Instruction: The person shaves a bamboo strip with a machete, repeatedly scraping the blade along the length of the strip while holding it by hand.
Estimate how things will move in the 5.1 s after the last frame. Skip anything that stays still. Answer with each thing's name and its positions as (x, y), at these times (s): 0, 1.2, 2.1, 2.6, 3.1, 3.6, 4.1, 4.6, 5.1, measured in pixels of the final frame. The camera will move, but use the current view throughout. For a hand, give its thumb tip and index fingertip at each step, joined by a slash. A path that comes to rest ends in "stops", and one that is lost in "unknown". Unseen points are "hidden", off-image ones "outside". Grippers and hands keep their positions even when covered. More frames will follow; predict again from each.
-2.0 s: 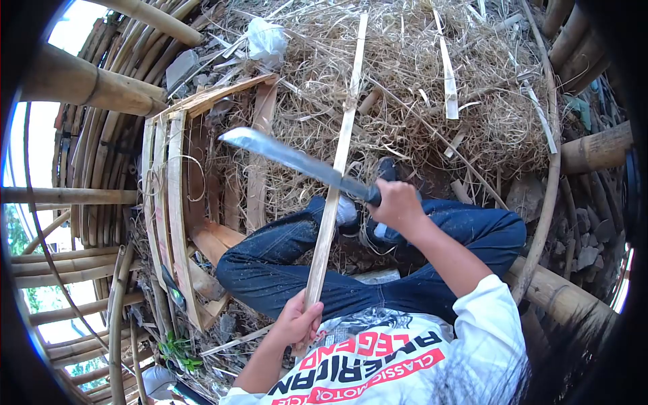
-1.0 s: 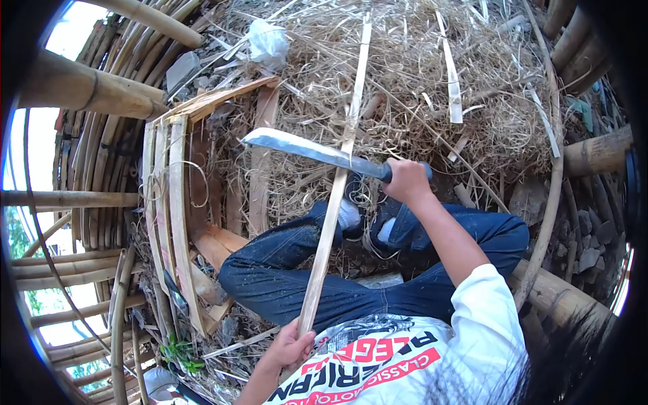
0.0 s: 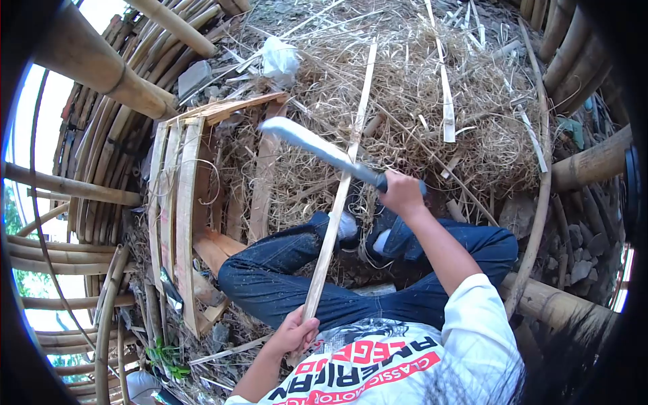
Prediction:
machete with dark handle: (334, 157) (381, 152) (300, 248) (294, 255) (298, 238) (299, 247) (307, 240) (309, 201) (309, 213)
long bamboo strip: (342, 192) (337, 196) (342, 218) (344, 219) (346, 217) (348, 218) (343, 220) (344, 214) (346, 213)
left hand: (318, 317)/(319, 312) (312, 316)/(315, 310) (333, 316)/(330, 298) (329, 313)/(329, 298) (331, 318)/(334, 300) (334, 317)/(334, 303) (329, 322)/(330, 306) (325, 321)/(327, 304) (328, 330)/(330, 313)
right hand: (382, 186)/(388, 179) (401, 199)/(409, 197) (356, 271)/(364, 263) (358, 271)/(365, 264) (363, 265)/(370, 256) (363, 266)/(370, 259) (371, 246)/(379, 237) (365, 230)/(371, 222) (370, 228)/(376, 220)

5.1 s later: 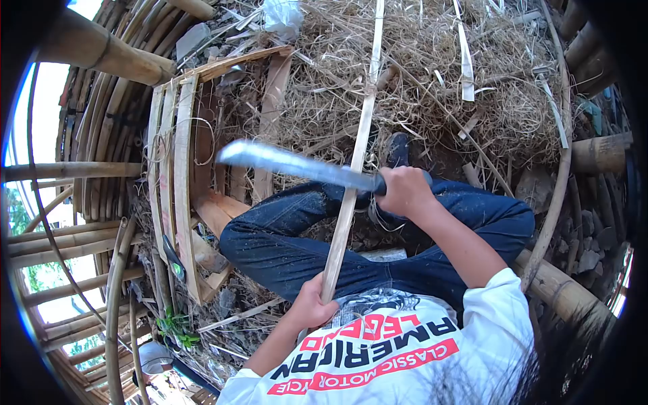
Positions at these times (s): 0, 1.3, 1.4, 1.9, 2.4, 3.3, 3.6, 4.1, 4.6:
machete with dark handle: (314, 170) (321, 152) (325, 167) (329, 146) (315, 162) (287, 265) (297, 239) (310, 186) (304, 214)
long bamboo strip: (355, 170) (357, 160) (357, 165) (353, 163) (349, 159) (349, 171) (346, 181) (355, 182) (355, 183)
left hand: (333, 300)/(336, 281) (331, 307)/(334, 285) (327, 310)/(331, 290) (322, 312)/(326, 293) (316, 311)/(320, 290) (332, 298)/(325, 281) (327, 302)/(321, 282) (338, 302)/(330, 285) (344, 295)/(333, 284)
right hand: (381, 187)/(389, 178) (388, 169)/(392, 161) (391, 164)/(393, 156) (389, 150)/(395, 140) (383, 159)/(387, 150) (358, 253)/(364, 242) (371, 242)/(375, 229) (373, 223)/(382, 213) (376, 217)/(384, 208)

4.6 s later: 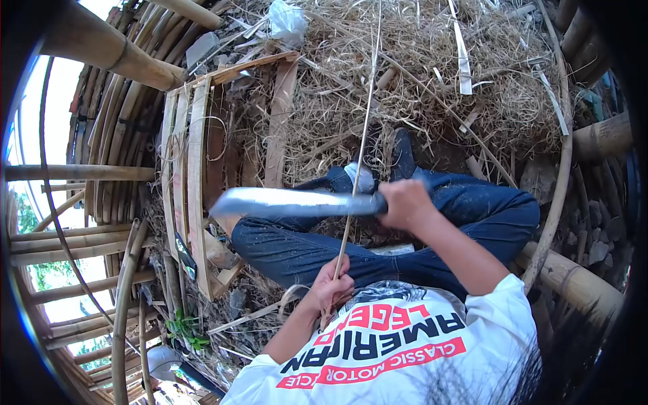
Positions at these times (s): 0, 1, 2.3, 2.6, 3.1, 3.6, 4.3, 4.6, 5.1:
machete with dark handle: (312, 205) (315, 161) (345, 83) (386, 63) (296, 210) (311, 196) (310, 187) (315, 169) (311, 168)
long bamboo strip: (358, 172) (356, 156) (353, 143) (350, 145) (353, 148) (356, 160) (353, 162) (352, 164) (346, 157)
left hand: (351, 281)/(340, 271) (342, 286)/(333, 274) (315, 257)/(324, 276) (312, 255)/(321, 270) (316, 247)/(328, 266) (323, 255)/(335, 273) (322, 256)/(335, 274) (321, 257)/(334, 275) (312, 259)/(326, 277)
right hand: (381, 206)/(388, 197) (382, 168)/(391, 159) (398, 101)/(401, 93) (423, 97)/(429, 96) (362, 227)/(372, 218) (383, 218)/(389, 212) (376, 212)/(382, 204) (380, 195)/(385, 187) (375, 180)/(380, 172)

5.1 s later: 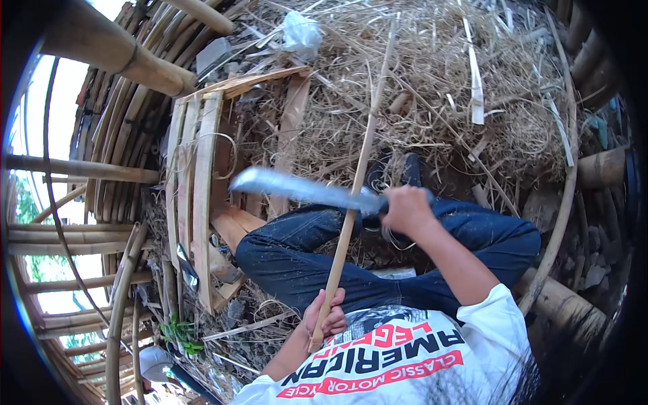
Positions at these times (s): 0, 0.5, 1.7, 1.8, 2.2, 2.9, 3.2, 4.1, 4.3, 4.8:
machete with dark handle: (322, 193) (333, 157) (343, 146) (326, 189) (310, 264) (324, 246) (316, 250) (322, 241) (332, 241) (334, 256)
long bamboo strip: (357, 185) (359, 178) (359, 179) (361, 179) (365, 193) (372, 201) (371, 202) (365, 203) (365, 210) (369, 211)
left hand: (319, 284)/(331, 302) (318, 285)/(331, 302) (323, 284)/(331, 302) (324, 284)/(332, 301) (336, 291)/(339, 303) (349, 299)/(350, 302) (350, 304)/(345, 303) (346, 320)/(343, 306) stops
right hand: (384, 209)/(390, 201) (389, 190)/(394, 182) (392, 181)/(399, 174) (383, 217)/(392, 208) (367, 275)/(379, 262) (390, 252)/(394, 241) (385, 254)/(389, 244) (386, 268)/(393, 257) (396, 260)/(402, 250) (397, 257)/(404, 246)

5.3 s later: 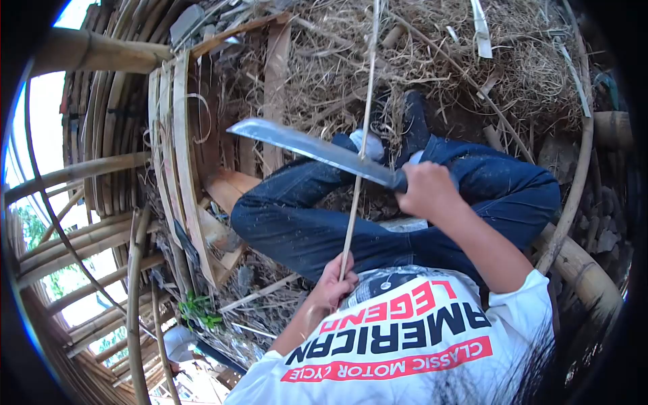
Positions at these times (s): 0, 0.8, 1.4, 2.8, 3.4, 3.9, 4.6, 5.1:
machete with dark handle: (330, 155) (314, 211) (305, 210) (305, 222) (338, 105) (369, 62) (340, 176) (361, 57)
long bamboo strip: (361, 157) (362, 155) (361, 153) (363, 140) (362, 132) (364, 130) stops
left hand: (353, 286)/(346, 268) (352, 282)/(344, 265) (352, 282)/(343, 265) (352, 278)/(341, 260) (349, 284)/(339, 267) (348, 285)/(336, 268) (338, 290)/(327, 274) (339, 288)/(329, 272)
right hand: (403, 187)/(410, 178) (388, 217)/(391, 205) (381, 211)/(383, 197) (380, 217)/(380, 202) (403, 141)/(408, 133) (425, 90)/(432, 81) (412, 143)/(406, 132) (414, 120)/(417, 115)

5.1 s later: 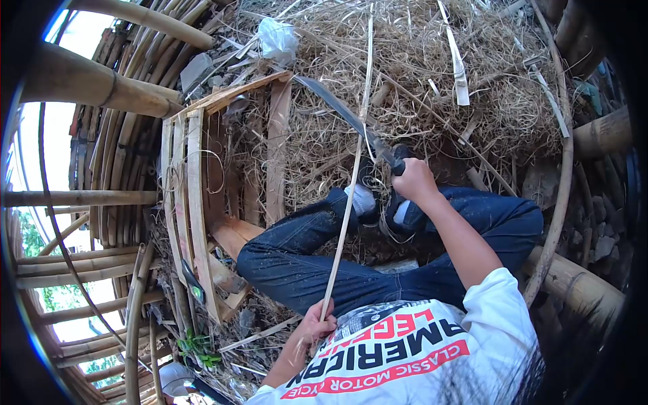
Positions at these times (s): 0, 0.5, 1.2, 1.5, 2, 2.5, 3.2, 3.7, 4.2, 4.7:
machete with dark handle: (352, 119) (373, 172) (324, 237) (326, 236) (341, 114) (358, 109) (313, 240) (317, 252) (326, 229) (343, 182)
long bamboo strip: (353, 182) (348, 179) (347, 179) (351, 179) (349, 176) (344, 173) (347, 184) (346, 194) (338, 196) (337, 197)
left hand: (336, 324)/(327, 310) (332, 322)/(323, 309) (321, 276)/(331, 289) (334, 275)/(337, 277) (330, 275)/(333, 285) (323, 288)/(326, 296) (339, 287)/(341, 289) (337, 280)/(342, 296) (331, 278)/(337, 292) (327, 280)/(338, 293)
right hand: (399, 174)/(402, 168) (383, 187)/(391, 189) (390, 238)/(392, 227) (393, 236)/(392, 224) (385, 155)/(391, 149) (401, 151)/(410, 144) (378, 258)/(380, 247) (378, 249)/(382, 242) (383, 231)/(388, 225) (400, 205)/(407, 200)

